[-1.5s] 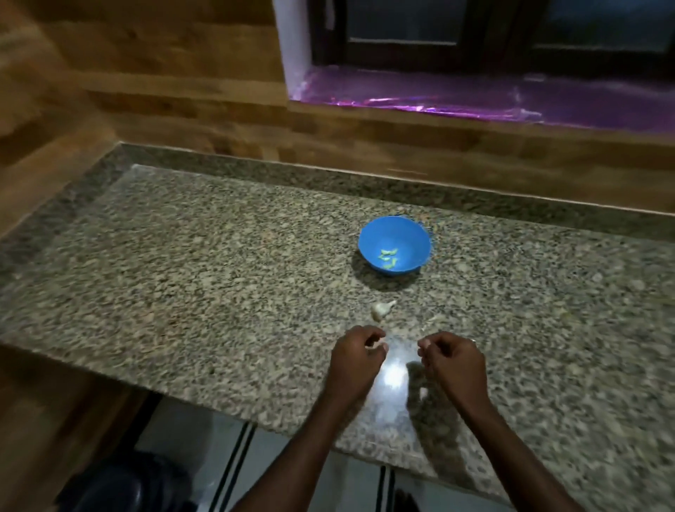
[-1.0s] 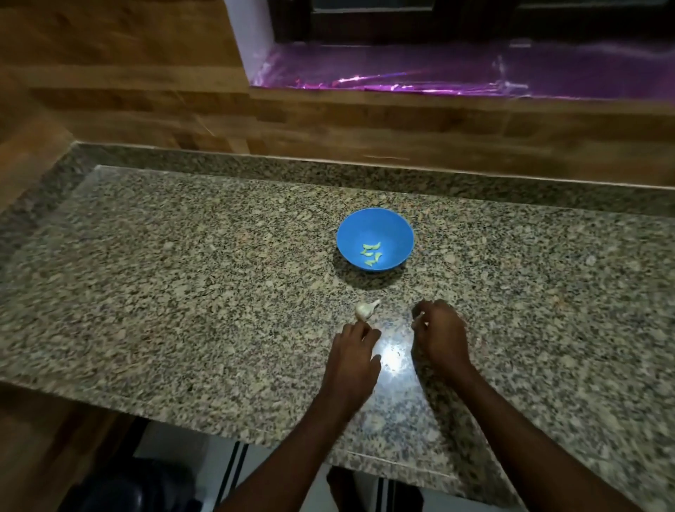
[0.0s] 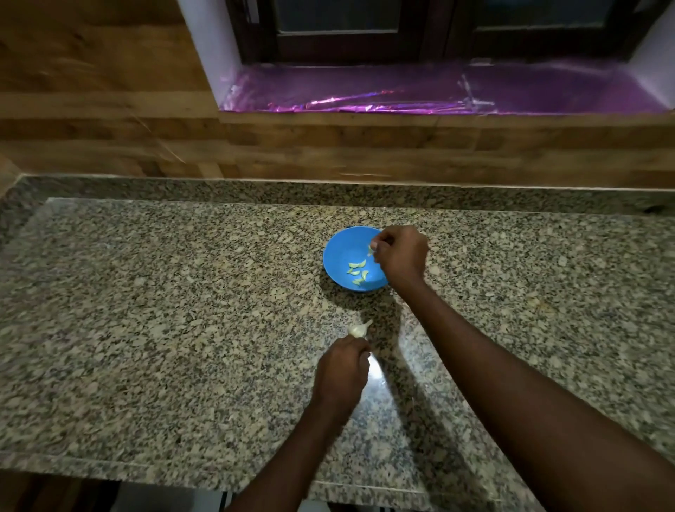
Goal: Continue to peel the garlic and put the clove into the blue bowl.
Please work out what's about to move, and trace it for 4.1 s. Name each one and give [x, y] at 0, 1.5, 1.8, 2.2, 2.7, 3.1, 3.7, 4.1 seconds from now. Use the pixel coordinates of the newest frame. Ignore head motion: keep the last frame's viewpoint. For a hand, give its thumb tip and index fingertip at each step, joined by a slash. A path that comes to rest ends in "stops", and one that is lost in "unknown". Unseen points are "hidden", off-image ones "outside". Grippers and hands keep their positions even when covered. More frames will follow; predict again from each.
white garlic bulb: [359, 330] [384, 335] [388, 333] [386, 332] [385, 338] [387, 339] [381, 338] [360, 331]
small peeled garlic clove: [371, 251] [355, 268] stops
left hand: [364, 352]/[369, 350] [386, 347]/[384, 330] [393, 343]/[391, 325] [389, 344]/[391, 325] [387, 346]/[388, 330] [393, 348]/[393, 329] [388, 351]/[385, 330] [361, 342]/[369, 322]
right hand: [377, 246]/[373, 248] [395, 342]/[390, 342] [401, 339]/[393, 340] [395, 336]/[393, 338] [397, 344]/[390, 343] [395, 339]/[391, 341] [400, 347]/[393, 346] [398, 340]/[404, 342]

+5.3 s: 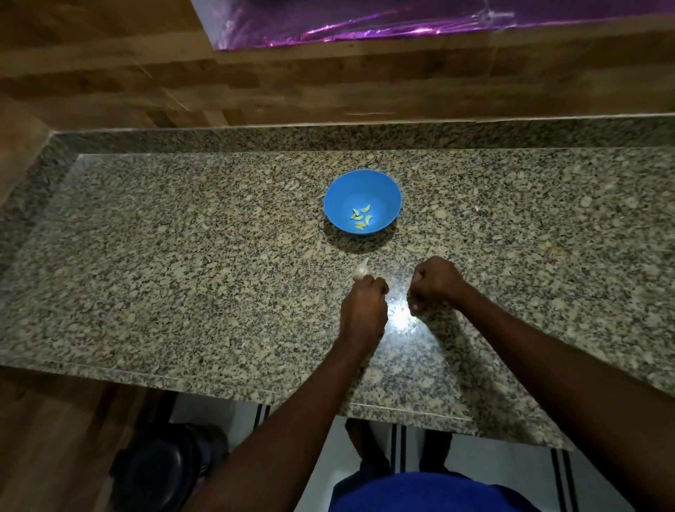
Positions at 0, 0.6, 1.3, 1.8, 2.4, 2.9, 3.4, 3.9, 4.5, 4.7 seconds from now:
pale garlic clove: hidden hidden hidden [417, 303] [427, 302] [436, 301] [428, 299] [428, 296] [423, 288] [421, 288]
left hand: [376, 301]/[383, 293] [390, 316]/[385, 296] [391, 322]/[383, 295] [390, 311]/[390, 298] [415, 306]/[414, 308] [415, 304]/[407, 311] [419, 304]/[426, 295] [429, 296]/[422, 294] [422, 292]/[423, 288] [421, 291]/[423, 284]
right hand: [414, 296]/[417, 295] [411, 294]/[416, 299] [420, 290]/[428, 296] [424, 301]/[423, 303] [431, 298]/[436, 307] [443, 298]/[440, 308] [438, 299]/[433, 317] [430, 296]/[432, 296] [430, 290]/[429, 291] [430, 290]/[428, 293]

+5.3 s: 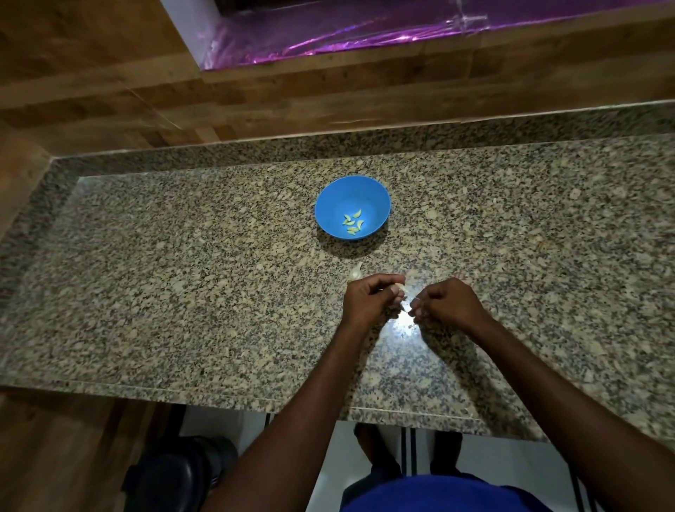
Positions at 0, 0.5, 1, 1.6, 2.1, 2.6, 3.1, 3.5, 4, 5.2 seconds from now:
pale garlic clove: [398, 288] [403, 286] [407, 288] [407, 289] [412, 287] [414, 294] [413, 298] [411, 293] [412, 294] [400, 285]
right hand: [424, 309]/[415, 311] [415, 289]/[410, 301] [412, 288]/[417, 304] [413, 288]/[415, 307] [420, 286]/[419, 301] [420, 292]/[413, 303] [427, 302]/[414, 306] [412, 297]/[414, 307] [418, 301]/[417, 305] [424, 302]/[424, 304]

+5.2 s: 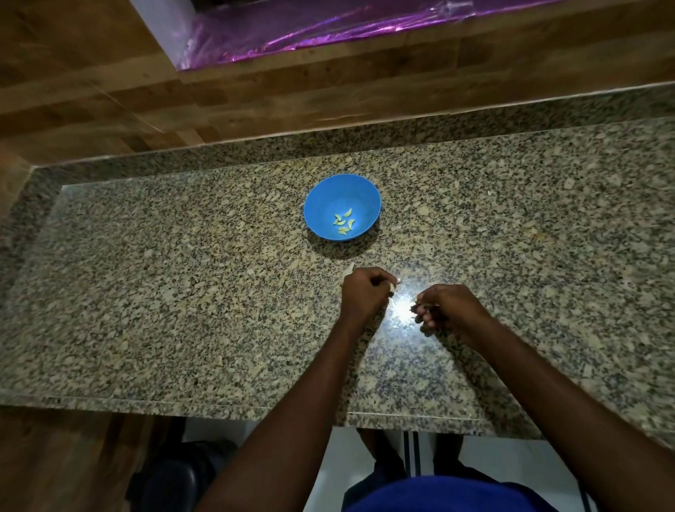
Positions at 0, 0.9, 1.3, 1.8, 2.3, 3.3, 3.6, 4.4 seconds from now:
pale garlic clove: [393, 286] hidden hidden hidden hidden [416, 267] stops
thin garlic clove with papery skin: [419, 300] [419, 296] [420, 296] [426, 294] [429, 284] [433, 293] [427, 292] [422, 303]
left hand: [384, 284]/[396, 283] [395, 303]/[405, 300] [391, 282]/[396, 281] [393, 296]/[400, 296] [410, 280]/[417, 280] [411, 262]/[419, 256] [418, 292]/[421, 287] [415, 302]/[416, 302]
right hand: [419, 302]/[418, 304] [421, 298]/[418, 297] [424, 297]/[422, 299] [429, 296]/[426, 294] [436, 288]/[433, 287] [433, 292]/[433, 296] [429, 292]/[427, 299] [427, 303]/[427, 312]

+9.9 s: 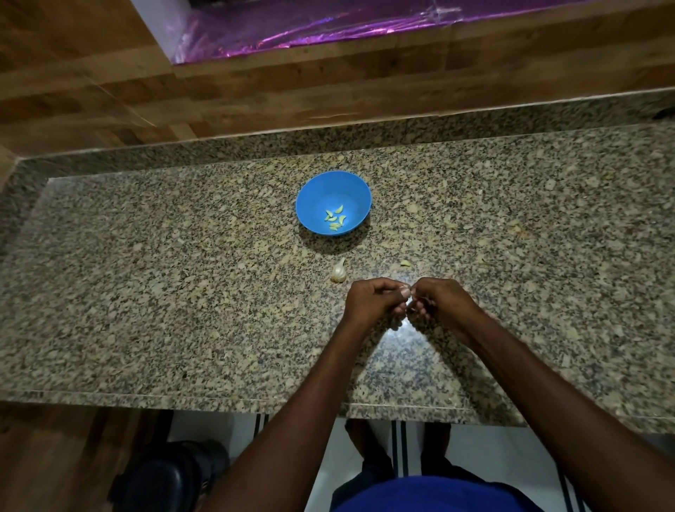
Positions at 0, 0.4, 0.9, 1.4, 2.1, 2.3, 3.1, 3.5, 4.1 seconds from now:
left hand: [407, 293]/[406, 292] [405, 291]/[405, 288] [407, 294]/[408, 291] [408, 297]/[409, 294] [406, 291]/[405, 287] [406, 291]/[406, 288] [386, 285]/[389, 284] [387, 312]/[391, 316] [391, 323]/[398, 327]
right hand: [415, 295]/[414, 301] [408, 293]/[410, 302] [409, 296]/[415, 305] [410, 295]/[413, 303] [415, 293]/[413, 297] [413, 294]/[410, 298] [407, 304]/[418, 303] [407, 310]/[406, 314] [438, 324]/[429, 324]

